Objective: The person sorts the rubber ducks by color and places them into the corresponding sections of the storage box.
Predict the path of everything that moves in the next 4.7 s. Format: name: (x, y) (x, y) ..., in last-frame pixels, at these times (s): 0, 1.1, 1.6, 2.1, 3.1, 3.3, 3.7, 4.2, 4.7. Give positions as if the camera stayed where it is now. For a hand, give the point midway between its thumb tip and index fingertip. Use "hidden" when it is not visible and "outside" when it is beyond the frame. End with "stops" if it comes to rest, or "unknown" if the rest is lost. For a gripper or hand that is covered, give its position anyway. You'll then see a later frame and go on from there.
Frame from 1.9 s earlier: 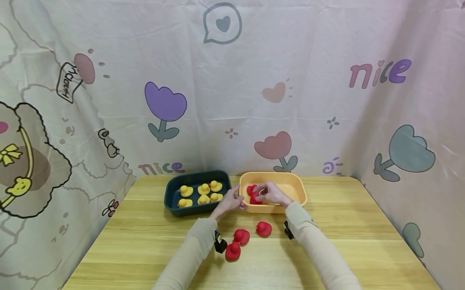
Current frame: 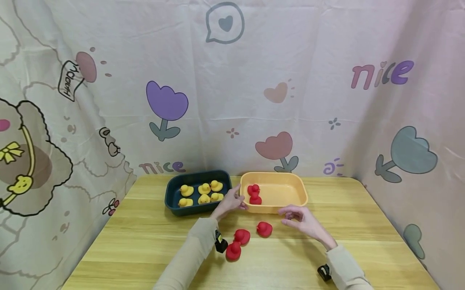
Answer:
red rubber duck: (264, 230) (264, 230) (264, 230) (264, 229) (265, 223) (266, 221) (268, 212) (270, 198) (269, 187)
right hand: (278, 220) (269, 228) (260, 231) (258, 231) (259, 223) (260, 220) (263, 212) (265, 197) (264, 187)

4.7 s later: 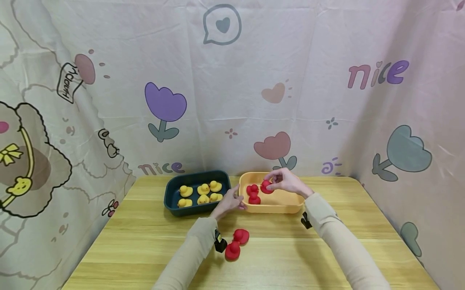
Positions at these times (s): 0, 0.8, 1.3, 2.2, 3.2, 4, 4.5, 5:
right hand: (262, 186) (261, 187) (261, 188) (263, 208) (241, 234) (235, 235) stops

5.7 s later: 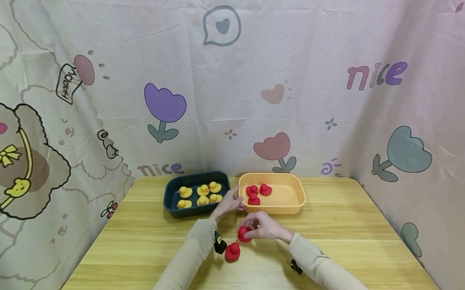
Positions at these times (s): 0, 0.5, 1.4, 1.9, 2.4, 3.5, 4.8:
red rubber duck: (245, 234) (251, 230) (260, 211) (267, 200) stops
right hand: (238, 235) (245, 230) (255, 211) (262, 200) (264, 197) (264, 198) (243, 239)

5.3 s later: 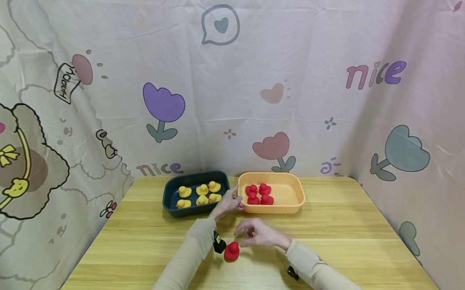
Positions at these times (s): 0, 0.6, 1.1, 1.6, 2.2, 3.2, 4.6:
red rubber duck: (232, 252) (232, 252) (231, 252) (232, 251) (238, 242) (256, 220) (280, 194)
right hand: (233, 244) (229, 248) (228, 252) (229, 250) (236, 243) (256, 221) (280, 196)

